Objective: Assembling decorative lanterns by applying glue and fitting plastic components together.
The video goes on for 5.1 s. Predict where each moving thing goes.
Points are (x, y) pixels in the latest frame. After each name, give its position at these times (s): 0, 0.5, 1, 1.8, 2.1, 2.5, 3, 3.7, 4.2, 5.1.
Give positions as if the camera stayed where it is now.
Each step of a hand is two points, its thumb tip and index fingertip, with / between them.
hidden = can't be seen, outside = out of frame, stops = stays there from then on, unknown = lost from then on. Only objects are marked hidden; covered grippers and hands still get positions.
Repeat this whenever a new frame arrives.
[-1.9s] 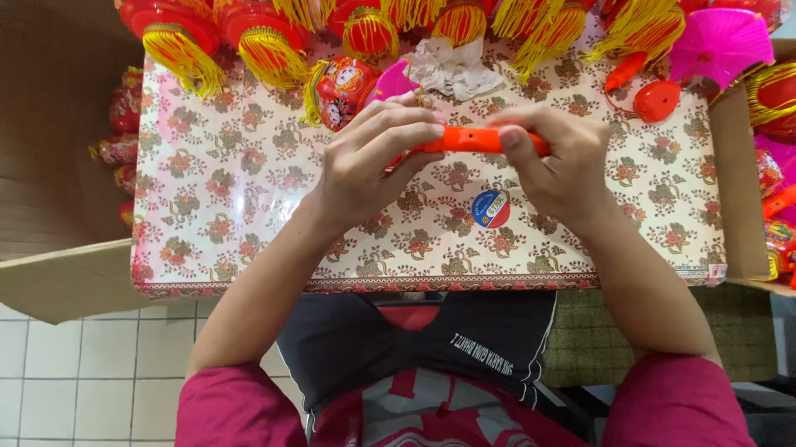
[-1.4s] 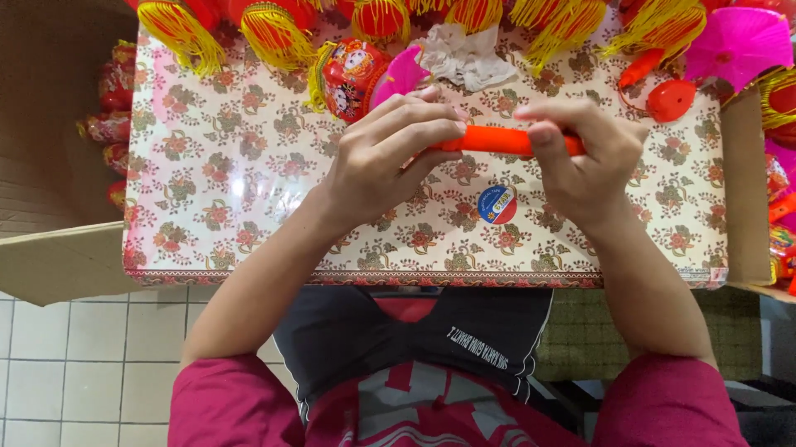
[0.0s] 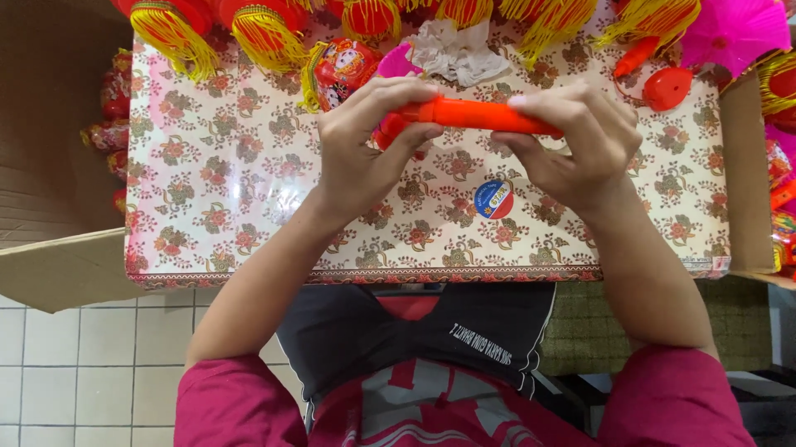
orange plastic lantern handle: (485, 117) (484, 119) (481, 126) (467, 157) (503, 98) (509, 98) (542, 74) (563, 66) (562, 76) (479, 161)
red lantern with pink roof and yellow tassel: (350, 72) (350, 72) (350, 72) (350, 72) (350, 72) (358, 88) (402, 94) (415, 106) (416, 108) (321, 92)
left hand: (439, 123)/(432, 89) (450, 129)/(441, 97) (449, 132)/(444, 104) (447, 165)/(449, 135) (348, 80)/(376, 41) (354, 124)/(369, 28) (369, 69)/(395, 72) (378, 83)/(400, 49) (386, 93)/(401, 44) (471, 170)/(457, 138)
right hand: (491, 134)/(518, 103) (474, 129)/(482, 102) (468, 138)/(472, 107) (461, 159)/(441, 156) (502, 100)/(496, 117) (517, 103)/(498, 94) (551, 90)/(505, 74) (574, 74)/(525, 70) (567, 67)/(538, 100) (473, 159)/(473, 179)

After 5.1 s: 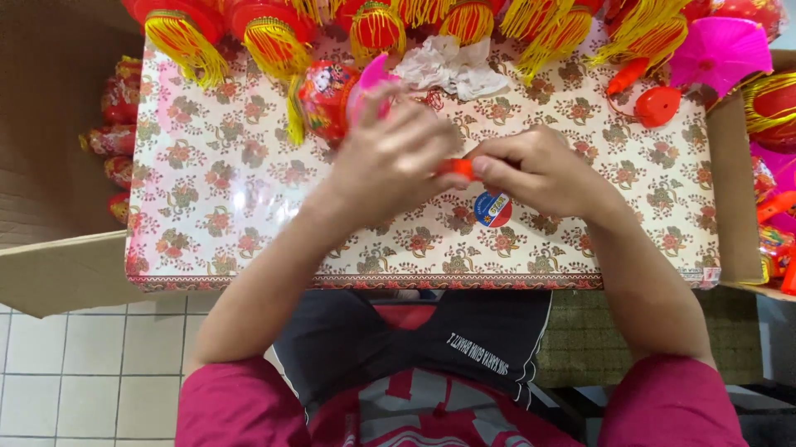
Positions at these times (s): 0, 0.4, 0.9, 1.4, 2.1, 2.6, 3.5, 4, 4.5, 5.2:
orange plastic lantern handle: (479, 168) (476, 163) (482, 142) (491, 140) (484, 145) (486, 150) (473, 149) (495, 131) (494, 139) (457, 111)
blue AA battery: hidden hidden hidden hidden hidden hidden hidden (515, 115) (540, 125) (553, 145)
left hand: (471, 177)/(458, 145) (478, 161)/(450, 154) (465, 133)/(464, 115) (459, 145)/(448, 123) (448, 127)/(457, 115) (463, 145)/(453, 130) (466, 148)/(453, 130) (444, 140)/(461, 132) (477, 155)/(460, 141) (466, 145)/(435, 132)
right hand: (473, 166)/(472, 186) (471, 157)/(463, 148) (492, 122)/(471, 150) (466, 153)/(482, 124) (474, 144)/(455, 117) (453, 161)/(472, 131) (449, 165)/(447, 124) (482, 132)/(495, 109) (530, 112)/(516, 123) (541, 163)/(541, 157)

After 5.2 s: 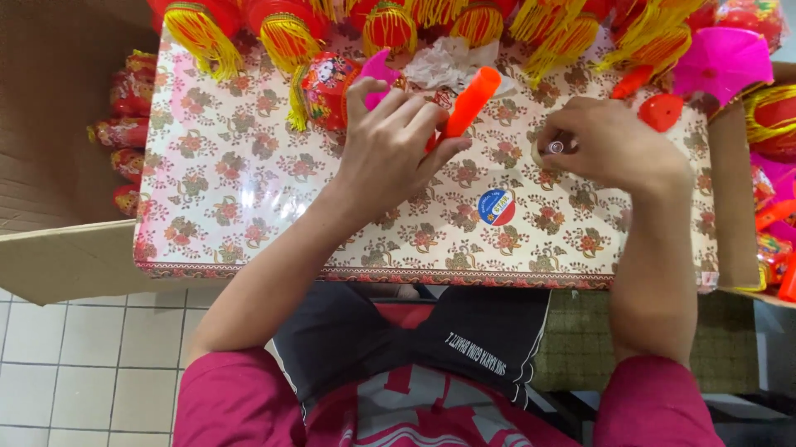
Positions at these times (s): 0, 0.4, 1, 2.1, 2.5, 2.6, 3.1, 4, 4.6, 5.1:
orange plastic lantern handle: (464, 109) (462, 155) (453, 116) (466, 111) (469, 120) (475, 120) (507, 149) (490, 133) (480, 142) (479, 133)
blue AA battery: (556, 147) (569, 147) (601, 149) stops
blue AA battery: hidden hidden (504, 149) (560, 154) (551, 146) (560, 138) stops
left hand: (471, 142)/(442, 129) (466, 150)/(451, 133) (441, 98)/(449, 102) (461, 122)/(445, 107) (465, 127)/(451, 113) (466, 130)/(454, 117) (490, 171)/(487, 139) (459, 144)/(453, 113) (459, 147)/(453, 128) (450, 133)/(443, 111)
right hand: (543, 164)/(544, 158) (478, 126)/(476, 119) (483, 112)/(469, 135) (554, 148)/(551, 140) (536, 169)/(535, 147) (503, 170)/(515, 90) (498, 163)/(490, 134) (478, 132)/(488, 107) (471, 143)/(481, 135) (476, 133)/(484, 117)

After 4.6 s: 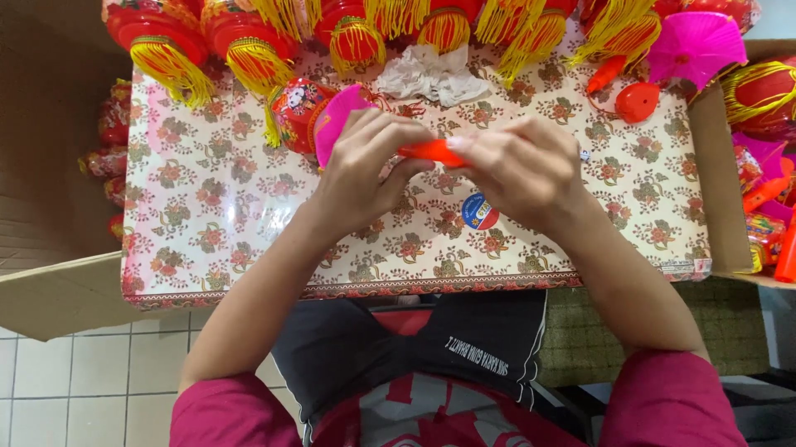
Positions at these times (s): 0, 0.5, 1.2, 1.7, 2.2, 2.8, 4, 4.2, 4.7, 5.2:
red lantern with pink roof and yellow tassel: (306, 115) (306, 115) (306, 115) (306, 115) (306, 115) (310, 133) (415, 156) (428, 157) (434, 158) (402, 148)
crumpled white tissue: (433, 76) (433, 76) (433, 76) (433, 76) (433, 76) (433, 76) (470, 93) (473, 99) (480, 104) (458, 106)
left hand: (434, 159)/(426, 141) (423, 147)/(414, 125) (431, 153)/(423, 135) (424, 162)/(418, 144) (403, 195)/(409, 129) (299, 163)/(336, 61) (451, 201)/(434, 109) (456, 201)/(448, 117) (453, 200)/(455, 121) (413, 171)/(426, 107)
right hand: (446, 154)/(454, 146) (452, 142)/(457, 126) (457, 146)/(439, 143) (445, 157)/(432, 148) (443, 178)/(435, 168) (471, 136)/(498, 162) (450, 122)/(469, 115) (457, 134)/(468, 121) (469, 138)/(481, 127) (463, 136)/(461, 124)

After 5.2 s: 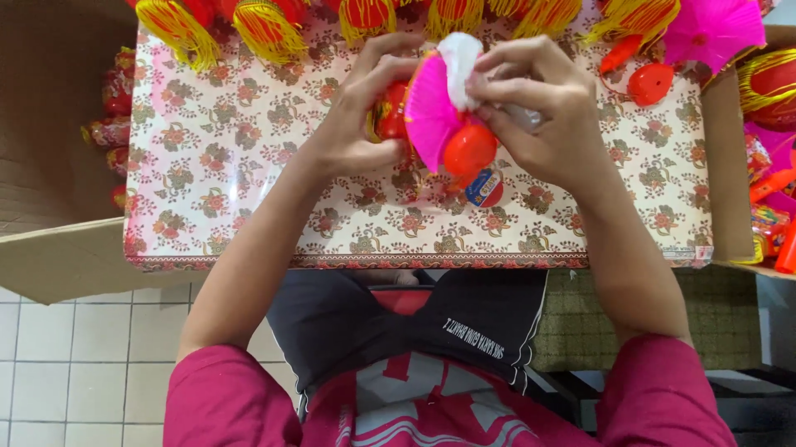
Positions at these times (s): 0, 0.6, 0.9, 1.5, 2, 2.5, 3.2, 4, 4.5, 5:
red lantern with pink roof and yellow tassel: (408, 112) (419, 127) (433, 100) (412, 96) (400, 79) (411, 104) (418, 106) (410, 123) (415, 109) (395, 101)
crumpled white tissue: (466, 72) (487, 101) (558, 50) (472, 108) (515, 82) (487, 104) (536, 77) (432, 97) (415, 91) (395, 141)
left hand: (417, 138)/(434, 72) (421, 156)/(447, 95) (456, 143)/(427, 69) (471, 132)/(418, 54) (430, 109)/(393, 36) (437, 127)/(427, 64) (417, 79)/(423, 61) (408, 80)/(412, 101) (387, 70)/(402, 47) (367, 62)/(410, 90)
right hand: (471, 104)/(469, 91) (473, 110)/(480, 109) (576, 36)/(577, 40) (448, 122)/(458, 122) (506, 82)/(518, 82) (457, 127)/(469, 122) (557, 53)/(556, 41) (427, 130)/(425, 100) (420, 145)/(404, 118) (407, 195)/(390, 163)

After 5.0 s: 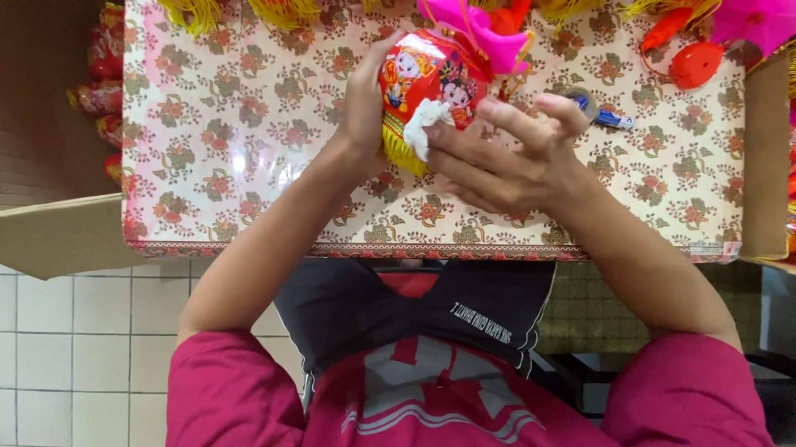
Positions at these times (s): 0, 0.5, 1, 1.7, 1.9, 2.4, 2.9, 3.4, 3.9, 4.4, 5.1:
red lantern with pink roof and yellow tassel: (432, 82) (429, 79) (448, 66) (445, 82) (442, 71) (446, 69) (437, 72) (438, 70) (434, 72) (424, 67) (399, 54)
crumpled white tissue: (427, 127) (438, 114) (438, 115) (482, 59) (434, 109) (444, 103) (465, 61) (458, 70) (483, 68) (483, 65) (428, 156)
left hand: (400, 35)/(444, 68) (394, 38)/(438, 59) (425, 32)/(484, 63) (421, 35)/(451, 72) (416, 37)/(445, 55) (413, 24)/(454, 52) (382, 16)/(459, 48) (408, 32)/(437, 49) (393, 30)/(403, 16) (383, 24)/(418, 41) outside/(395, 6)
right hand: (441, 189)/(422, 153) (441, 152)/(438, 130) (443, 190)/(430, 133) (452, 168)/(471, 75) (448, 189)/(425, 133) (424, 125)/(444, 115) (452, 161)/(468, 52) (442, 164)/(455, 90) (448, 161)/(488, 76) (445, 166)/(477, 76) (425, 169)/(429, 139)

